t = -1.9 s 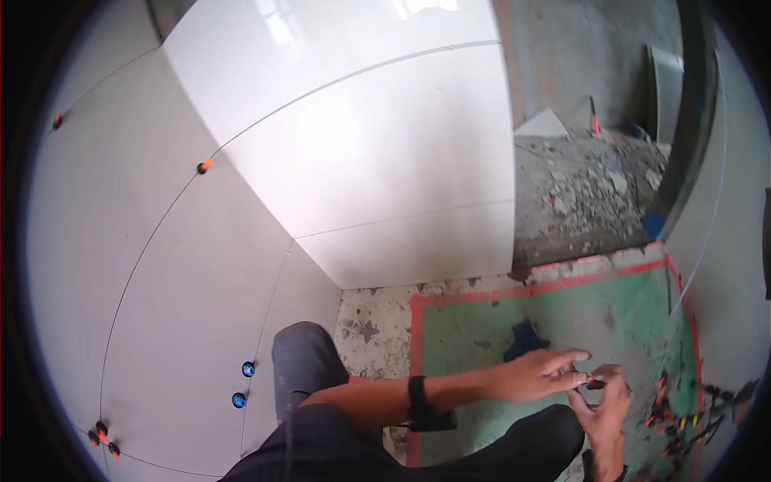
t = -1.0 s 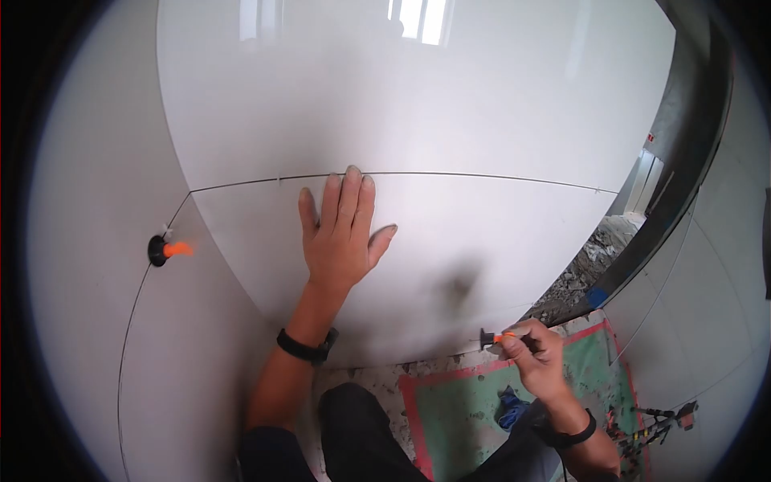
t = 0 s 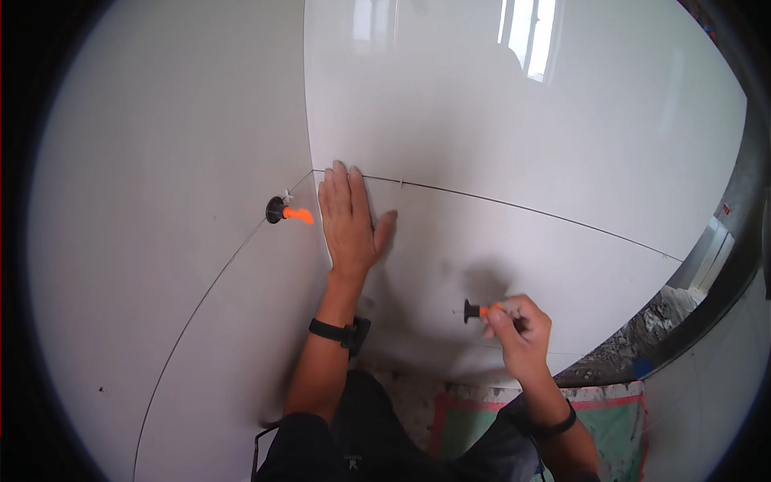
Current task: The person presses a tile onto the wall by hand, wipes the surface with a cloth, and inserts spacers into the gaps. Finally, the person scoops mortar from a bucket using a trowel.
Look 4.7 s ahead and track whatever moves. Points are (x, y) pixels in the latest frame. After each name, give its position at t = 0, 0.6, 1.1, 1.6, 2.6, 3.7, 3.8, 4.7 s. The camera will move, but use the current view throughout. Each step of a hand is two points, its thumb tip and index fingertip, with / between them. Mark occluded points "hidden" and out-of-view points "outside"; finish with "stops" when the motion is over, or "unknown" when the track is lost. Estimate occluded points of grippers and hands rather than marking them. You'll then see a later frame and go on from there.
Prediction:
orange and black tile leveler: (479, 311) (412, 289) (405, 266) (399, 264) (370, 194) (343, 180) (345, 179) (349, 182)
left hand: (384, 209)/(351, 169) (403, 291)/(410, 269) (408, 283)/(400, 254) (401, 280)/(393, 246) (363, 241)/(373, 232) (339, 199)/(357, 205) (340, 190)/(360, 199) (352, 190)/(346, 197)
right hand: (492, 310)/(492, 310) (422, 293)/(425, 289) (419, 266)/(419, 271) (415, 258)/(413, 268) (383, 205)/(399, 213) (354, 201)/(349, 195) (357, 205)/(355, 193) (397, 267)/(400, 250)

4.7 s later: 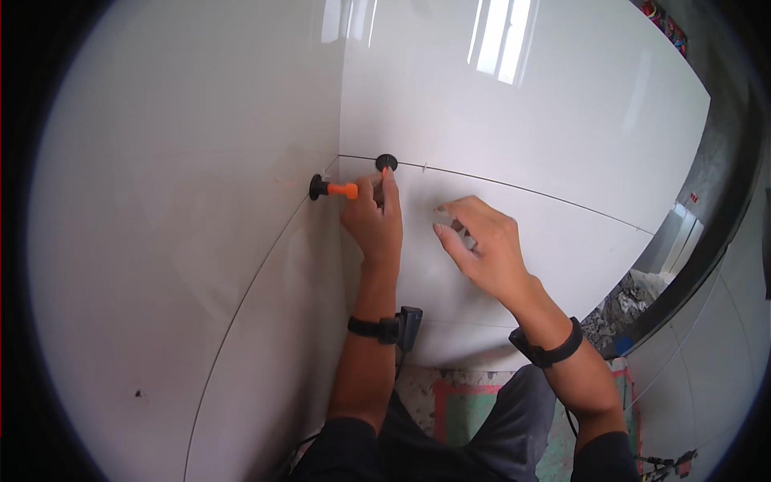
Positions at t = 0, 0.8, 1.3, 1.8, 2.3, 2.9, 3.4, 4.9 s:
right hand: (441, 228)/(444, 214) (405, 168)/(410, 168) (407, 164)/(389, 166) (401, 171)/(398, 164) (402, 170)/(398, 164) (406, 170)/(399, 162) (401, 168)/(392, 166) (391, 170)/(380, 163)

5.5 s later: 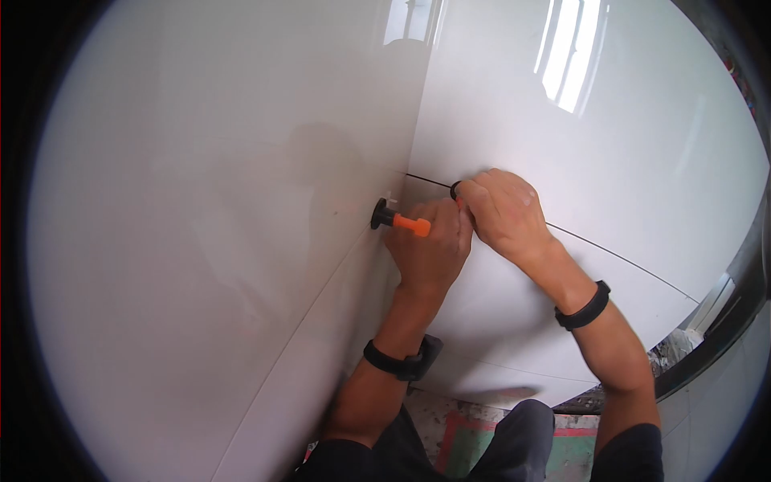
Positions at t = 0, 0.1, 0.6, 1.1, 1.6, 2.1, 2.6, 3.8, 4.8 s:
left hand: (459, 206)/(447, 225) (459, 206)/(446, 227) (453, 197)/(441, 225) (445, 222)/(429, 207) (461, 229)/(436, 188) (463, 238)/(442, 197) (506, 230)/(481, 191) (639, 257)/(656, 232) (644, 263)/(667, 224)
right hand: (466, 202)/(462, 193) (466, 199)/(464, 191) (455, 193)/(461, 189) (504, 254)/(522, 231) (546, 286)/(557, 263) (549, 294)/(555, 275) (545, 313)/(548, 296) (665, 310)/(691, 302) (670, 253)/(704, 231)

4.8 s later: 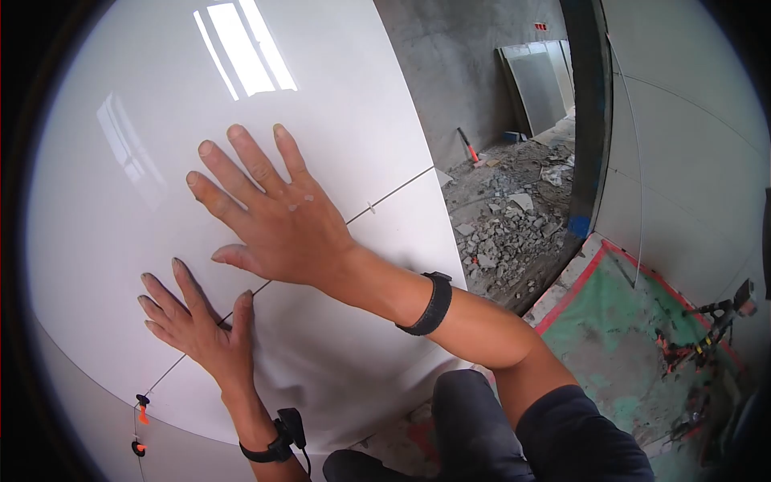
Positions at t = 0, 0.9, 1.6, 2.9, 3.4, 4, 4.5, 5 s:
right hand: (224, 260)/(198, 185) (321, 311)/(313, 269) (173, 67)/outside unknown

